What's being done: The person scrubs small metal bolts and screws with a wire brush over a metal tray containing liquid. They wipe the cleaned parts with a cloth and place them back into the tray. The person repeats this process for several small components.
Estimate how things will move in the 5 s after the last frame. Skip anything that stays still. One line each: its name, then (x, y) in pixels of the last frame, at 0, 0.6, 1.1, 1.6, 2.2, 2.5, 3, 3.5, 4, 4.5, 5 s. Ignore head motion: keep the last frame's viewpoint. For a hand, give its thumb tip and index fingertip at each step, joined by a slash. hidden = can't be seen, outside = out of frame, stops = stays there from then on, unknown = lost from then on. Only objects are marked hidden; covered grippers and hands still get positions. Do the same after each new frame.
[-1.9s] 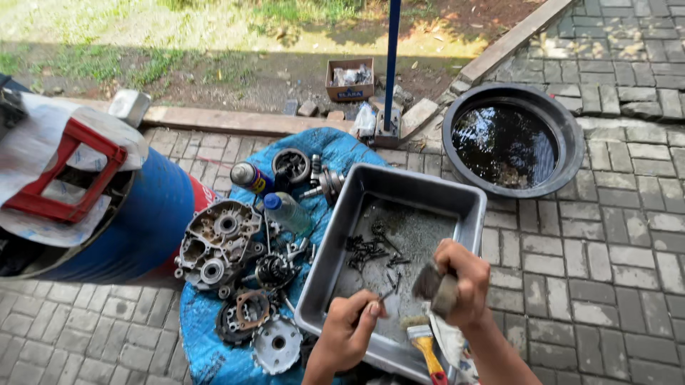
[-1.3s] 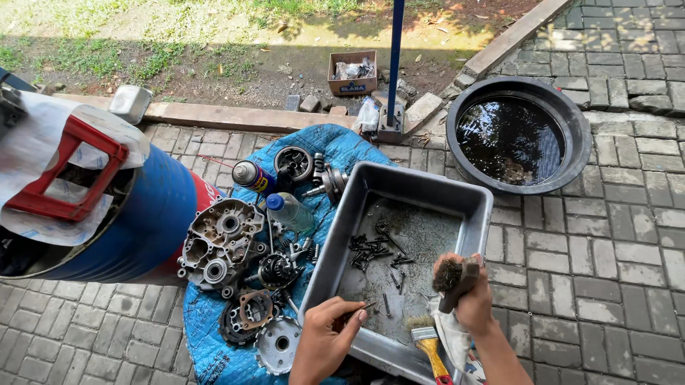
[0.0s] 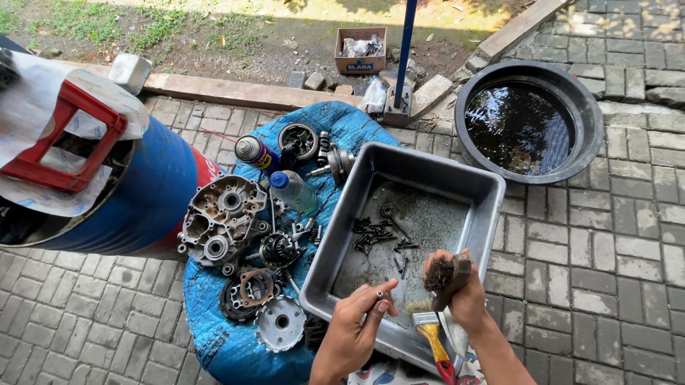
wooden wire brush: (446, 278) (427, 307) (420, 286) (435, 314) (425, 294) (423, 281) (443, 318) (413, 285) (453, 314) (422, 287) (441, 330)
small metal bolt: (379, 296) (399, 294) (391, 300) (399, 300) (401, 306) (404, 316) (408, 303) (411, 314) (408, 300) (404, 315) (409, 310)
left hand: (386, 301)/(397, 278) (399, 303)/(395, 318) (393, 310)/(393, 315) (399, 309)/(393, 318) (401, 312)/(398, 317) (407, 325)/(405, 328) (408, 311)/(392, 322) (412, 325)/(411, 325) (409, 307)/(401, 315) (404, 322)/(407, 335) (409, 313)/(410, 329)
right hand: (470, 255)/(432, 277) (458, 293)/(433, 295) (443, 271)/(433, 282) (465, 300)/(437, 301) (443, 275)/(433, 292) (433, 261)/(437, 282) (467, 291)/(444, 302) (429, 260)/(427, 282) (472, 291)/(448, 302) (436, 265)/(439, 280) (467, 315)/(440, 311)

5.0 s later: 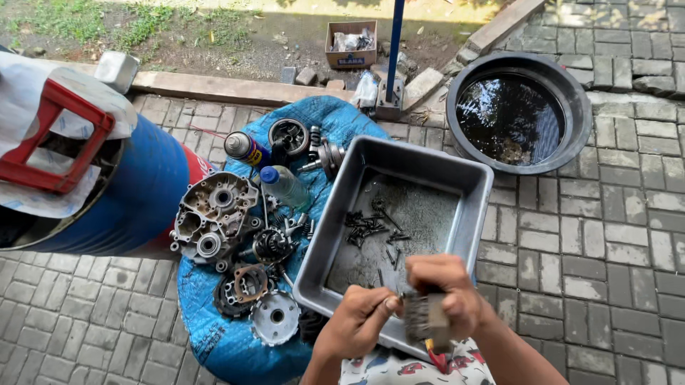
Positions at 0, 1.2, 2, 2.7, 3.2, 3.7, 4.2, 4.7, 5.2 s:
wooden wire brush: (427, 318) (421, 294) (429, 331) (432, 327) (429, 291) (422, 314) (417, 283) (437, 295) (411, 294)
small metal bolt: (397, 299) (393, 309) (399, 318) (404, 318) (402, 315) (395, 310) (391, 299) stops
left hand: (397, 302)/(399, 318) (391, 311)/(392, 328) (400, 323)/(396, 338) (405, 322)/(392, 334) (402, 318)/(398, 333) (399, 314)/(391, 326) (392, 303)/(388, 315) (384, 297)/(388, 309) (389, 297)/(370, 314)
right hand: (451, 302)/(427, 299) (444, 274)/(429, 282) (450, 318)/(428, 311) (455, 309)/(434, 306) (446, 268)/(437, 281) (442, 294)/(424, 297) (430, 259)/(427, 273) (457, 267)/(432, 282) (427, 268)/(413, 285)

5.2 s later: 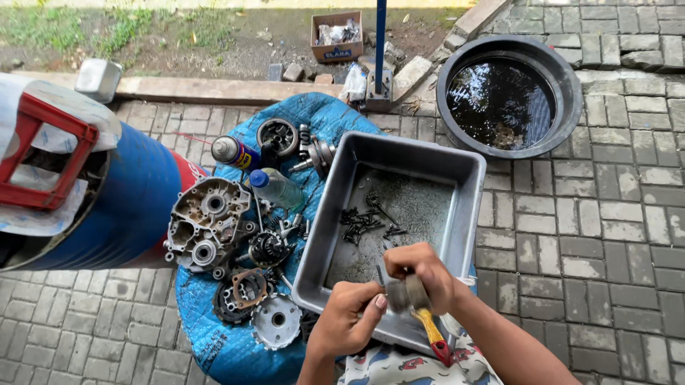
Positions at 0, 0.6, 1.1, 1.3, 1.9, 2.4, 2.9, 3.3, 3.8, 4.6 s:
wooden wire brush: (407, 293) (419, 289) (413, 301) (419, 292) (413, 292) (430, 316) (418, 312) (416, 306) (431, 306) (430, 327)
small metal bolt: (384, 295) (386, 300) (387, 300) (388, 305) (391, 307) (392, 304) (394, 315) (395, 320) (390, 309) (397, 314)
left hand: (385, 297)/(367, 315) (384, 302)/(379, 321) (387, 302)/(378, 320) (386, 306)/(376, 325) (391, 310)/(381, 324) (389, 306)/(385, 314) (396, 318)/(383, 327) (395, 323)/(384, 334) (389, 313)/(383, 327) (399, 318)/(385, 331)
right hand: (420, 267)/(409, 283) (433, 262)/(419, 278) (427, 277)/(413, 292) (434, 268)/(423, 282) (429, 269)/(415, 279) (453, 305)/(429, 296) (439, 301)/(419, 295) (435, 291)/(417, 295) (449, 288)/(429, 294) (454, 311)/(427, 307)

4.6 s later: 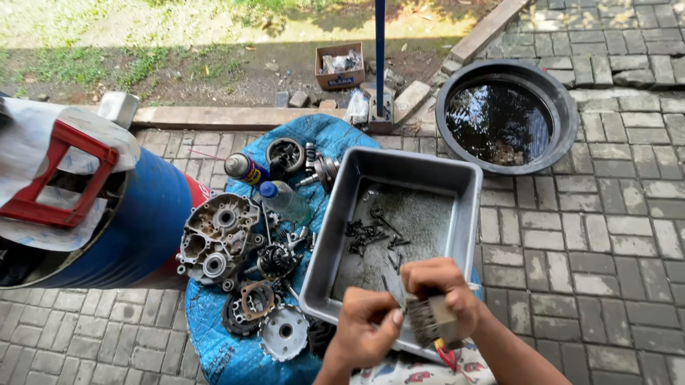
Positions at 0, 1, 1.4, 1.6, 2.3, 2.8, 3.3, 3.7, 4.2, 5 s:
wooden wire brush: (432, 319) (422, 297) (424, 274) (438, 279) (443, 275) (432, 272) (403, 289) (399, 286) (420, 256) (407, 296)
small metal bolt: (401, 310) (380, 303) (383, 297) (374, 287) (377, 272) (379, 272) (389, 272) (380, 288) (390, 281) (394, 283)
left hand: (403, 313)/(390, 328) (380, 304)/(376, 315) (379, 292)/(380, 309) (386, 287)/(387, 288) (381, 277)/(394, 264) (379, 279)/(394, 270) (387, 279)/(394, 292) (385, 286)/(396, 298) (383, 292)/(391, 310) (390, 299)/(396, 294)
right hand: (453, 298)/(430, 303) (434, 269)/(420, 284) (440, 253)/(423, 278) (452, 254)/(436, 284) (459, 248)/(432, 280) (451, 251)/(422, 280) (427, 278)/(414, 284) (420, 283)/(409, 279) (440, 247)/(435, 254) (422, 288)/(421, 285)

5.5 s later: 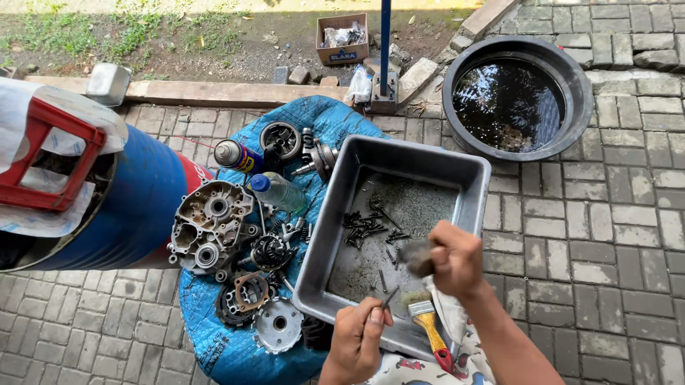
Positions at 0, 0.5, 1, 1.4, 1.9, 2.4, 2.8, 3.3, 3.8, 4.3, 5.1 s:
wooden wire brush: (418, 258) (434, 290) (406, 307) (404, 290) (425, 263) (418, 311) (404, 305) (406, 269) (419, 284) (400, 299) (400, 293)
small metal bolt: (390, 297) (393, 298) (384, 305) (384, 298) (397, 298) (396, 298) (383, 302) (380, 295) (357, 264) (371, 268) (368, 264)
left hand: (379, 312)/(390, 324) (384, 312)/(395, 327) (385, 308)/(397, 318) (379, 305)/(387, 328) (385, 308)/(392, 330) (386, 308)/(390, 331) (380, 306)/(382, 329) (370, 304)/(375, 330) (352, 277)/(361, 299) (366, 277)/(380, 288) (362, 272)/(376, 281)
right hand: (437, 255)/(435, 257) (464, 279)/(438, 284) (430, 315)/(420, 294) (427, 286)/(415, 280) (452, 260)/(437, 260) (444, 314)/(418, 295) (433, 300)/(417, 290) (426, 258)/(423, 269) (439, 267)/(415, 287) (415, 276)/(407, 291) (418, 269)/(400, 293)

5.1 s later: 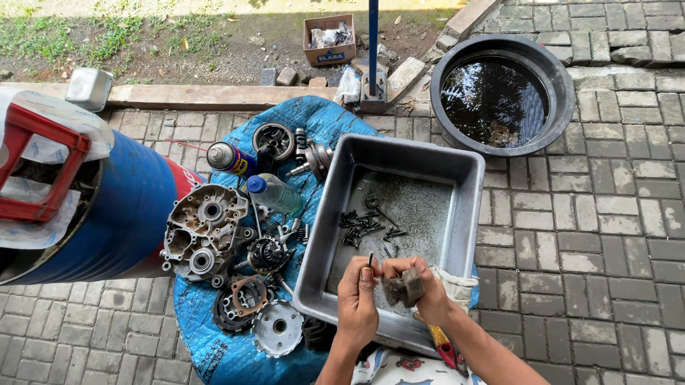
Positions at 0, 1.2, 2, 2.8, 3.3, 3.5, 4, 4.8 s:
wooden wire brush: (405, 288) (419, 269) (408, 255) (403, 272) (391, 264) (408, 270) (404, 298) (402, 272)
small metal bolt: (370, 260) (379, 260) (383, 275) (379, 277) (371, 277) (372, 271) (377, 299) (378, 289)
left hand: (366, 269)/(380, 277) (376, 272)/(388, 288) (375, 288)/(385, 312) (374, 283)/(383, 306) (368, 286)/(375, 310) (365, 281)/(360, 308) (376, 300)/(374, 332) (373, 293)/(373, 321)
right hand: (422, 263)/(403, 288) (437, 243)/(410, 274) (433, 245)/(422, 257) (429, 274)/(408, 268) (417, 255)/(405, 261) (438, 255)/(415, 262) (434, 292)/(407, 274) (429, 268)/(415, 262)

